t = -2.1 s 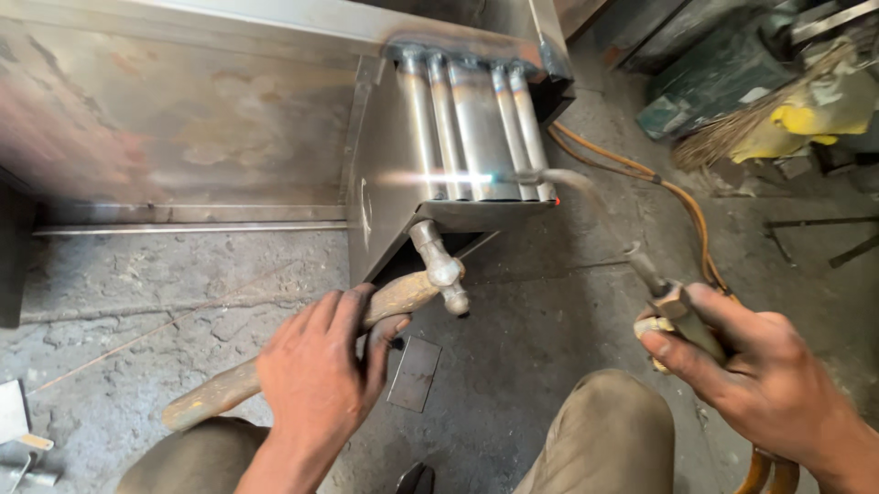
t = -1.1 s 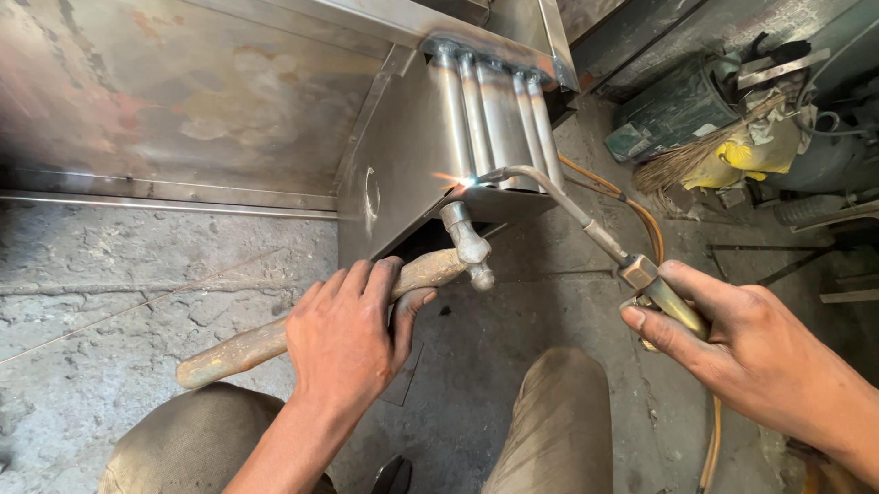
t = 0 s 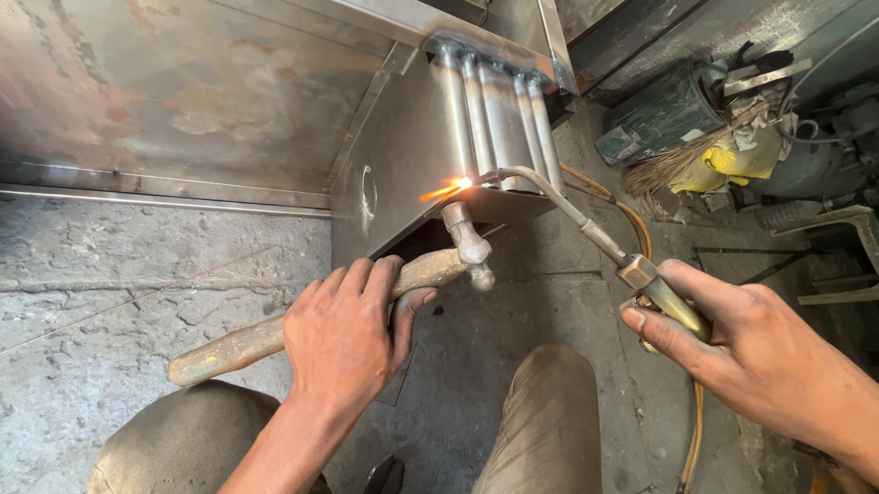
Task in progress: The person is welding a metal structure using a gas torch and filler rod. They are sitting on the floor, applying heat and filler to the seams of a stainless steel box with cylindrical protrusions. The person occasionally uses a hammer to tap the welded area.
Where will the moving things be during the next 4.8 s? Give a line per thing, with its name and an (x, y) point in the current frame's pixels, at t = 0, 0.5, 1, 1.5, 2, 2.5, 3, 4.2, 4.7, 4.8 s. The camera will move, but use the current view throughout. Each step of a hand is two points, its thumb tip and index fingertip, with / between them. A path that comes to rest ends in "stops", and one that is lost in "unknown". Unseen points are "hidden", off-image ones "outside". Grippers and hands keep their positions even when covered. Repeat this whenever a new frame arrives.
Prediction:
ball-peen hammer with wooden handle: (341, 309) (341, 309) (340, 307) (338, 306) (338, 307) (337, 305) (335, 303) (326, 335) (490, 279) (491, 228)
gas welding torch with orange hoses: (636, 272) (640, 272) (643, 270) (641, 266) (638, 269) (634, 265) (717, 251) (676, 322) (659, 321) (658, 320)
left hand: (423, 292)/(391, 260) (424, 293)/(392, 261) (426, 291)/(393, 262) (420, 292)/(389, 262) (424, 292)/(392, 263) (424, 289)/(392, 257) (415, 289)/(387, 257) (383, 305)/(342, 307) (529, 203)/(486, 262) (525, 178)/(486, 238)
right hand: (628, 325)/(648, 308) (633, 327)/(654, 316) (639, 325)/(657, 317) (638, 319)/(656, 309) (637, 324)/(649, 310) (632, 319)/(652, 313) (694, 293)/(696, 287) (659, 337)/(657, 346) (645, 335)/(643, 340) (643, 333)/(643, 346)

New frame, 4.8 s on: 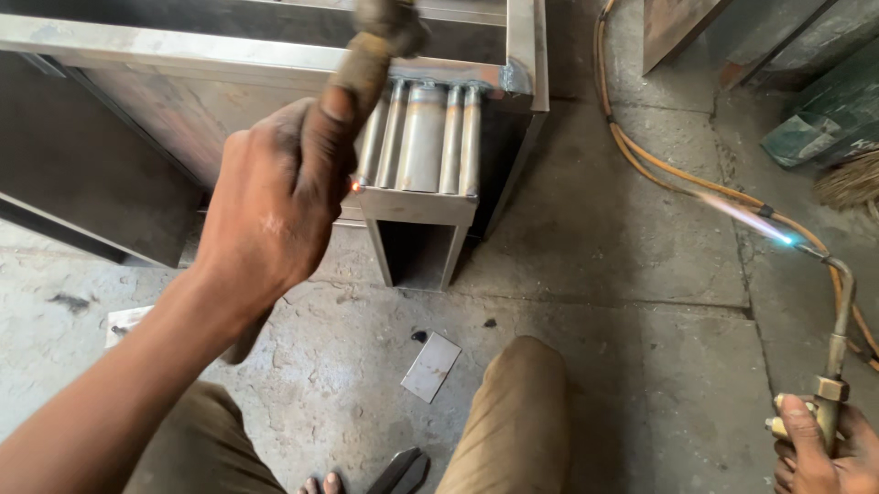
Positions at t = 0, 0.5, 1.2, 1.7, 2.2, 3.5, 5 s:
ball-peen hammer with wooden handle: (310, 172) (373, 226) (417, 320) (431, 370) (443, 336) (438, 342) (443, 346)
gas welding torch with orange hoses: (831, 388) (804, 388) (703, 422) (638, 429) (578, 393) (566, 386) (558, 386)
left hand: (333, 115)/(342, 188) (436, 176)/(392, 230) (465, 330)/(454, 320) (475, 375)/(468, 349) (480, 340)/(453, 321) (471, 347)/(446, 324) (477, 351)/(454, 334)
right hand: (789, 400)/(792, 422) (766, 398)/(764, 419) (681, 429)/(686, 446) (623, 436)/(620, 444) (571, 408)/(570, 409) (560, 404)/(560, 401) (554, 401)/(551, 403)

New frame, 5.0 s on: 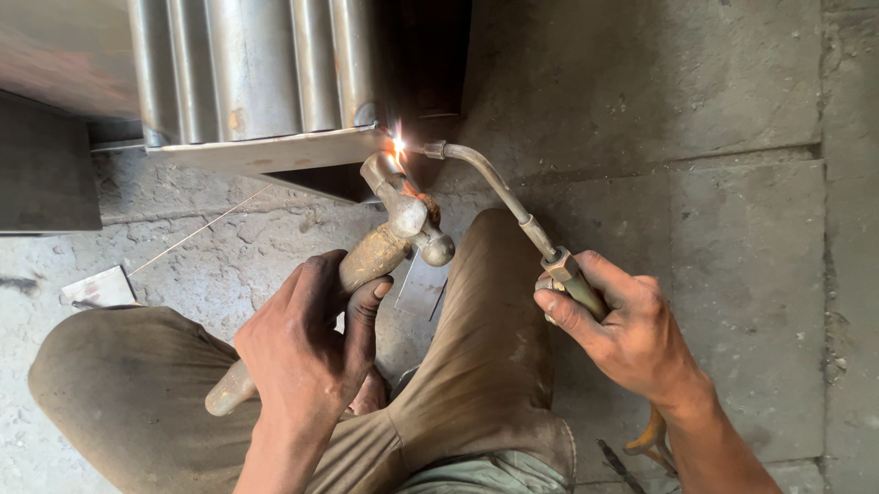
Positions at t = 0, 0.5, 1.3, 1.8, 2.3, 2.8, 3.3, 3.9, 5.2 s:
ball-peen hammer with wooden handle: (323, 299) (322, 300) (316, 297) (246, 289) (205, 304) (158, 354) outside (39, 201) (115, 205)
gas welding torch with orange hoses: (559, 265) (556, 266) (635, 259) (711, 254) (755, 270) (785, 299) (850, 461) (385, 417) (317, 301)
left hand: (386, 281)/(349, 261) (384, 281)/(347, 259) (389, 283)/(354, 256) (346, 261)/(300, 254) (304, 249)/(268, 234) (291, 361)/(240, 315) (57, 167)/(46, 150) (97, 233)/(61, 173) (144, 217)/(128, 170)
right hand: (544, 298)/(551, 287) (541, 299)/(552, 286) (606, 282)/(615, 276) (664, 283)/(669, 274) (685, 293)/(693, 288) (705, 315)/(716, 313) (718, 424)/(749, 409) (368, 416)/(379, 411) (311, 305)/(318, 289)

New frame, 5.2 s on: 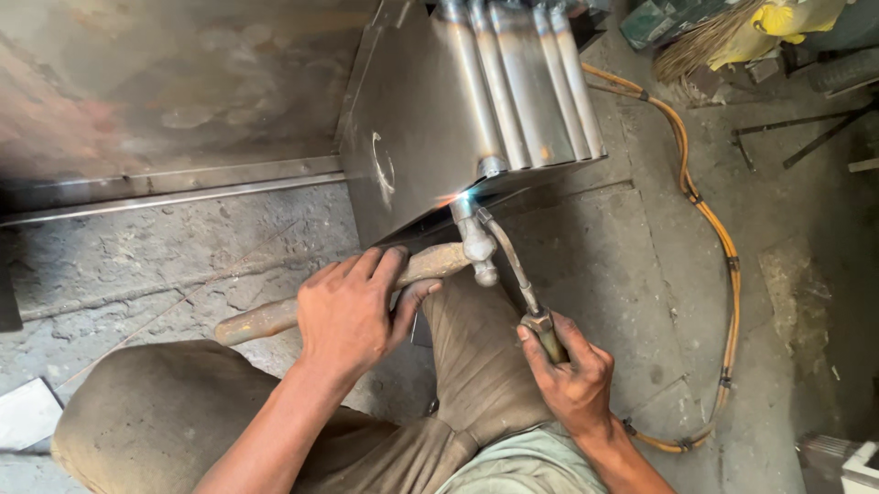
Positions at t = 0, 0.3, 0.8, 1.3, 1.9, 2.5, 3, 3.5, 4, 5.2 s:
ball-peen hammer with wooden handle: (357, 291) (345, 294) (340, 295) (340, 296) (343, 297) (346, 296) (349, 292) (337, 282) (463, 297) (441, 156)
gas welding torch with orange hoses: (538, 321) (540, 319) (545, 315) (551, 313) (550, 314) (547, 314) (550, 314) (625, 301) (648, 280) (638, 264)
left hand: (430, 282)/(398, 254) (432, 284)/(398, 256) (434, 284)/(401, 257) (438, 281)/(404, 259) (437, 280)/(404, 262) (441, 282)/(405, 261) (439, 281)/(405, 258) (411, 285)/(377, 260) (432, 252)/(392, 247) outside/(331, 82)
right hand: (525, 332)/(539, 311) (526, 329)/(539, 308) (531, 324)/(545, 305) (534, 322)/(549, 303) (533, 323)/(548, 304) (531, 322)/(545, 304) (534, 324)/(548, 305) (602, 308)/(612, 293) (623, 286)/(623, 276) (616, 270)/(613, 269)

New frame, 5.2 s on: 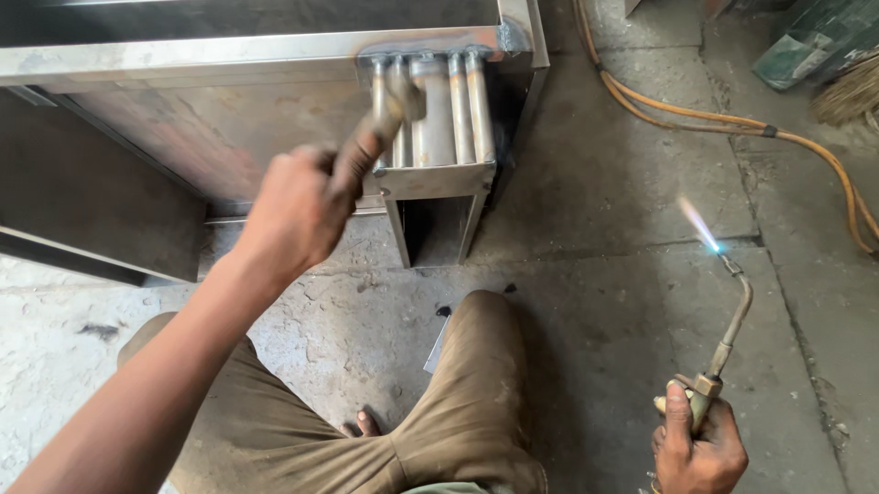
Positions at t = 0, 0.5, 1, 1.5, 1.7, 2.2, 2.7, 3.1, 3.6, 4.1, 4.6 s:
ball-peen hammer with wooden handle: (323, 206) (359, 252) (363, 388) (352, 386) stops
gas welding torch with orange hoses: (706, 386) (665, 337) (569, 286) (609, 309) (670, 304) (681, 385) (588, 320) (541, 305) (610, 304) (526, 320) (524, 318)
thin copper-colored filler rod: (268, 336) (268, 336) (268, 336) (268, 336) (268, 336) (248, 273) (69, 43) outside outside outside (23, 234)
left hand: (383, 136)/(354, 187) (427, 252)/(391, 254) (401, 374)/(377, 383) (378, 372)/(361, 369) (333, 294)/(323, 304) (295, 302)/(288, 314) (227, 250)/(241, 237) (27, 258)/(80, 266) (35, 439)/(76, 428) outside (130, 237)/(138, 226)
right hand: (674, 388)/(675, 388) (644, 349)/(638, 346) (568, 298)/(567, 314) (594, 324)/(599, 325) (622, 331)/(629, 325) (631, 384)/(644, 370) (571, 353)/(581, 335) (532, 348)/(544, 333) (596, 349)/(604, 333) (512, 361)/(529, 350) (510, 358)/(531, 349)

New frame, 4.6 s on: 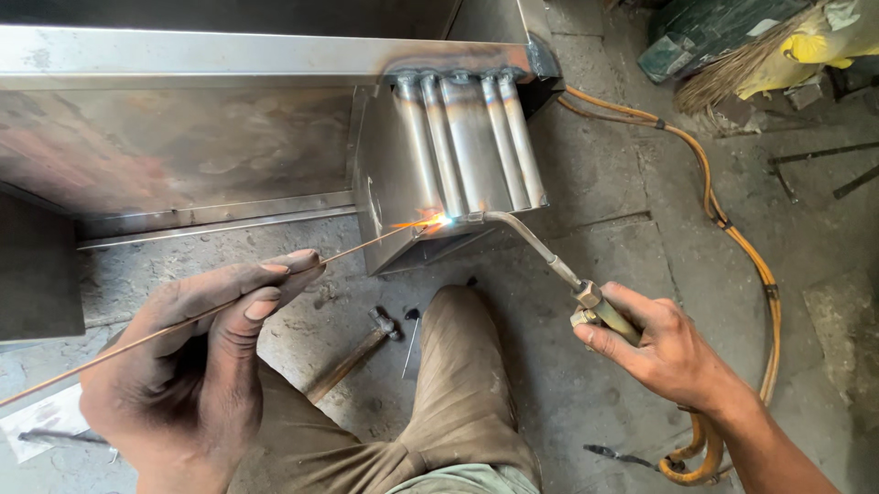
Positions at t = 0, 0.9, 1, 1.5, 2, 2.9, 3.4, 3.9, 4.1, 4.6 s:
gas welding torch with orange hoses: (586, 294) (583, 293) (584, 291) (580, 290) (582, 291) (588, 299) (596, 306) (604, 318) (603, 321) (602, 327)
thin copper-colored filler rod: (206, 313) (246, 313) (251, 310) (256, 313) (260, 311) (241, 313) (212, 301) (176, 295) (168, 295) (155, 299)
left hand: (261, 280)/(265, 265) (280, 280)/(280, 268) (280, 281)/(280, 269) (274, 285)/(282, 277) (275, 291)/(287, 279) (281, 290)/(284, 279) (276, 293)/(279, 276) (273, 294)/(276, 276) (266, 294)/(269, 273) (258, 294)/(260, 273)
right hand: (583, 332)/(593, 320) (579, 330)/(587, 320) (579, 328)/(586, 316) (575, 325)/(585, 313) (581, 328)/(590, 312) (583, 333)/(596, 320) (585, 339)/(597, 321) (591, 350)/(606, 330) (589, 352)/(601, 331) (585, 357)/(600, 338)

